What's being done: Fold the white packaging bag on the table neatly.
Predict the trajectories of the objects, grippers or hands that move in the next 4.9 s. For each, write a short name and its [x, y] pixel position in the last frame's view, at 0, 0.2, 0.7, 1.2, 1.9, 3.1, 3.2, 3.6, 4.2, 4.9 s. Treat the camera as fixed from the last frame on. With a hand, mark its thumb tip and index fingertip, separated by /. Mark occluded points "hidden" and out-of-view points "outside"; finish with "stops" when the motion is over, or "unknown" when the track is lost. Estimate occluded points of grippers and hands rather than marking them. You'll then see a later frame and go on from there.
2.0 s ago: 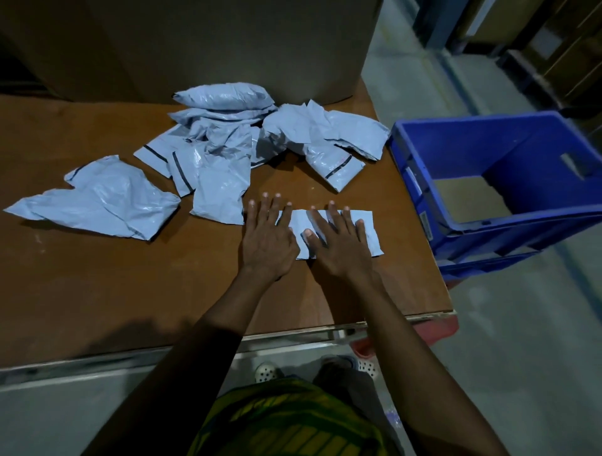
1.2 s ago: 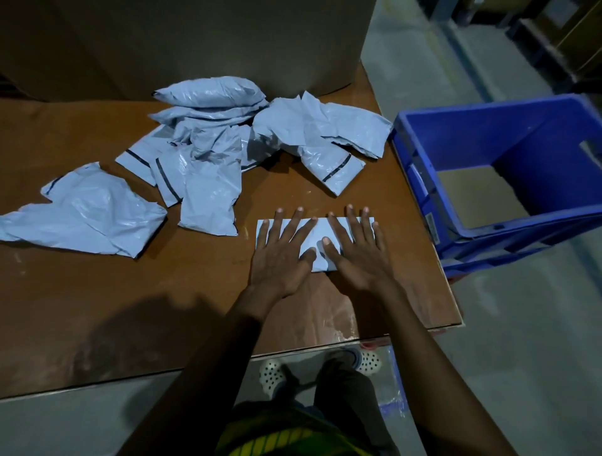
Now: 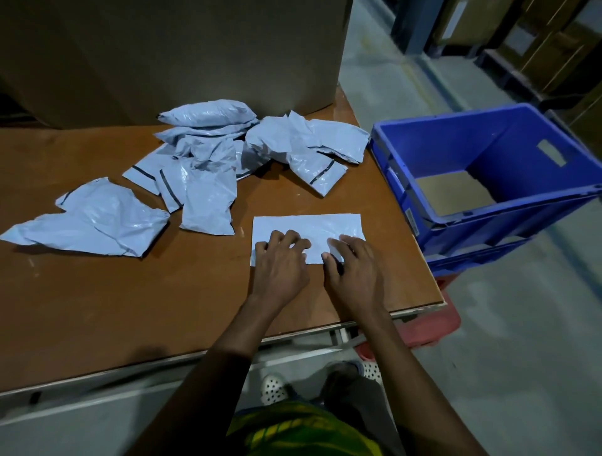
white packaging bag: [309, 239] [308, 238] [308, 238] [306, 238] [308, 236] [309, 230] [314, 230] [315, 255] stops
left hand: [303, 253]/[307, 242] [299, 256]/[306, 245] [271, 242]/[280, 238] [298, 234]/[294, 209] [302, 243]/[295, 217] [273, 242]/[276, 243] [270, 227]/[274, 227] [275, 220]/[278, 224] [302, 258]/[301, 232] [294, 260]/[287, 218]
right hand: [330, 255]/[335, 244] [327, 257]/[330, 248] [305, 238]/[312, 234] [312, 234]/[317, 212] [310, 236]/[319, 209] [351, 245]/[350, 240] [361, 229]/[358, 224] [341, 227]/[339, 223] [319, 255]/[321, 230] [332, 255]/[341, 218]

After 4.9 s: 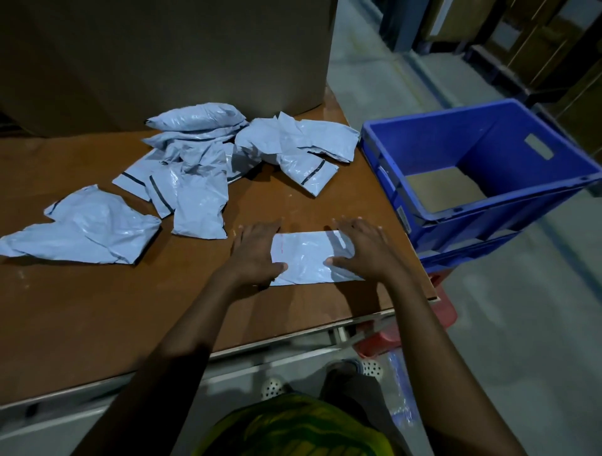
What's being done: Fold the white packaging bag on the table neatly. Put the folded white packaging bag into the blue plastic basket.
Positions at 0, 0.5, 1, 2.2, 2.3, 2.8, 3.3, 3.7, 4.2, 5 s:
white packaging bag: [310, 258] [317, 249] [437, 141] [408, 213] [407, 212] [421, 185] hidden hidden hidden hidden
white packaging bag: [303, 167] [303, 167] [303, 167] [303, 167] [303, 167] [303, 167] [303, 167] [301, 159] [311, 214] [310, 225]
left hand: [288, 262]/[280, 220] [283, 240]/[283, 228] [394, 110]/[399, 108] [403, 181]/[401, 187] [403, 182]/[399, 188] [412, 129]/[414, 127] [277, 198]/[287, 186] [274, 195]/[280, 182] [279, 233]/[289, 218] [309, 220]/[298, 195]
right hand: [326, 256]/[334, 218] [348, 235]/[356, 233] [475, 146]/[472, 142] [415, 196]/[415, 202] [412, 198]/[413, 206] [435, 154]/[430, 154] [328, 185]/[323, 173] [314, 183]/[313, 171] [352, 232]/[347, 216] [318, 214]/[327, 194]

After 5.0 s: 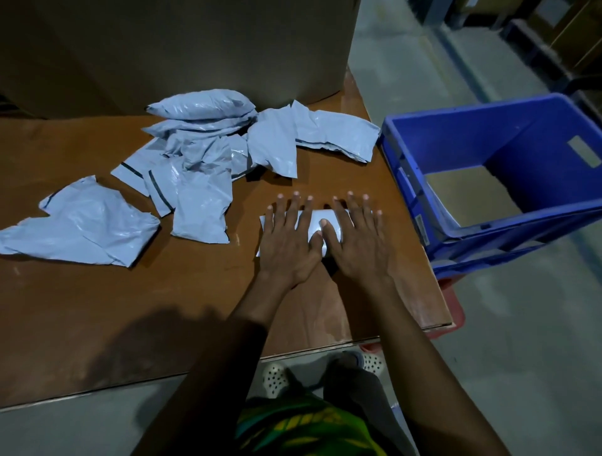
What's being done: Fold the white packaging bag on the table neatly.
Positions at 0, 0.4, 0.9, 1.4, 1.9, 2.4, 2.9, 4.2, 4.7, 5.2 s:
left hand: [317, 230]/[307, 199] [318, 251]/[309, 216] [318, 233]/[308, 200] [319, 249]/[309, 215] [320, 240]/[309, 208] [283, 253]/[287, 248] [282, 269]/[287, 261] [303, 236]/[302, 212] [311, 247]/[312, 219] [312, 247]/[312, 219]
right hand: [328, 223]/[339, 199] [330, 242]/[342, 216] [328, 224]/[336, 201] [330, 241]/[338, 216] [328, 230]/[336, 205] [314, 257]/[311, 249] [300, 250]/[299, 243] [335, 243]/[333, 222] [328, 241]/[326, 222] [333, 235]/[335, 214]

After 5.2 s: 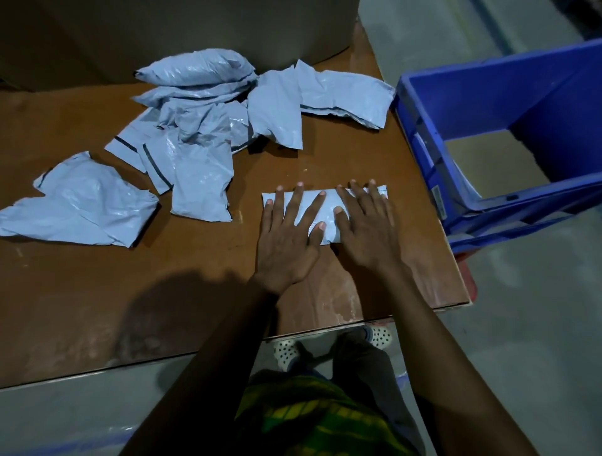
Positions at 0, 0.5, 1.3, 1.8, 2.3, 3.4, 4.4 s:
white packaging bag: [326, 215] [328, 214] [329, 214] [327, 217] [325, 217] [321, 220] [316, 231]
left hand: [319, 224]/[318, 193] [325, 210]/[320, 180] [318, 211]/[315, 188] [300, 222]/[306, 216] [297, 240]/[304, 230] [304, 227]/[299, 195] [268, 261]/[278, 234]
right hand: [342, 210]/[344, 188] [339, 206]/[344, 182] [352, 190]/[360, 169] [341, 218]/[343, 204] [344, 242]/[342, 227] [315, 217]/[317, 195] [352, 257]/[361, 230]

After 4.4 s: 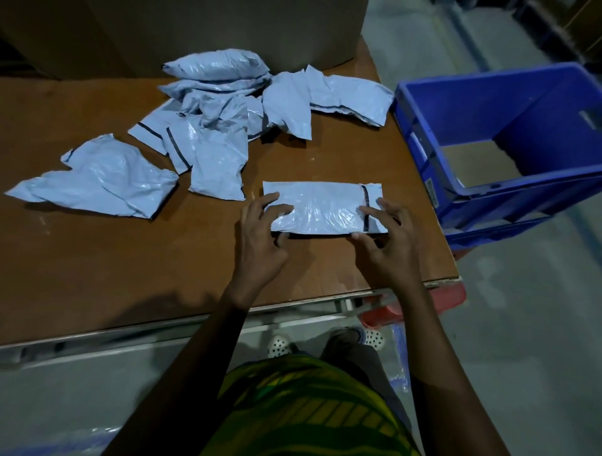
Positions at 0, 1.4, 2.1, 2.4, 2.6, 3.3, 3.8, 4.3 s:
white packaging bag: [324, 208] [328, 215] [325, 216] [325, 216] [325, 218] [333, 217] [347, 191] [429, 79]
left hand: [279, 234]/[290, 208] [295, 231]/[298, 229] [316, 223]/[309, 193] [314, 219]/[309, 193] [315, 225]/[310, 194] [315, 234]/[313, 201] [306, 215]/[312, 195] [382, 57]/[385, 51]
right hand: [355, 234]/[363, 210] [324, 228]/[326, 223] [333, 221]/[335, 193] [329, 215]/[330, 191] [329, 222]/[333, 196] [346, 244]/[362, 207] [390, 226]/[390, 199] [497, 116]/[492, 97]

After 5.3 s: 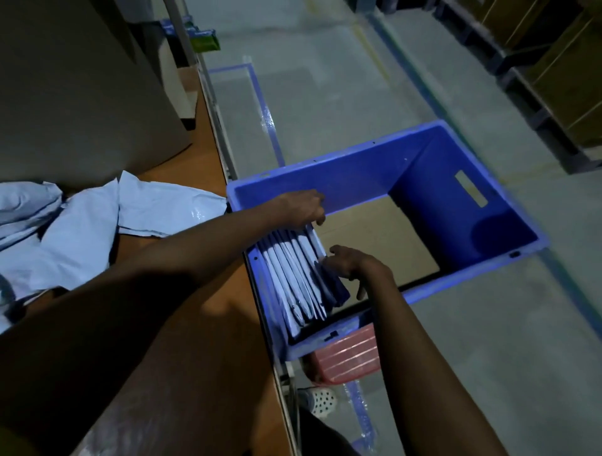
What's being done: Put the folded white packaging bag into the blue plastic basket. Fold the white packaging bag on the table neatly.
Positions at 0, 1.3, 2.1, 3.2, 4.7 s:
white packaging bag: [326, 263] [298, 275] stops
white packaging bag: [80, 235] [80, 235] [109, 298] [157, 365] [147, 374]
left hand: [302, 222]/[316, 221] [34, 320]/[46, 299] [49, 338]/[44, 300] [128, 393]/[100, 349] [90, 407]/[92, 362]
right hand: [322, 258]/[333, 258] [117, 307]/[106, 292] [158, 332]/[129, 329] [132, 394]/[154, 339] [121, 401]/[141, 349]

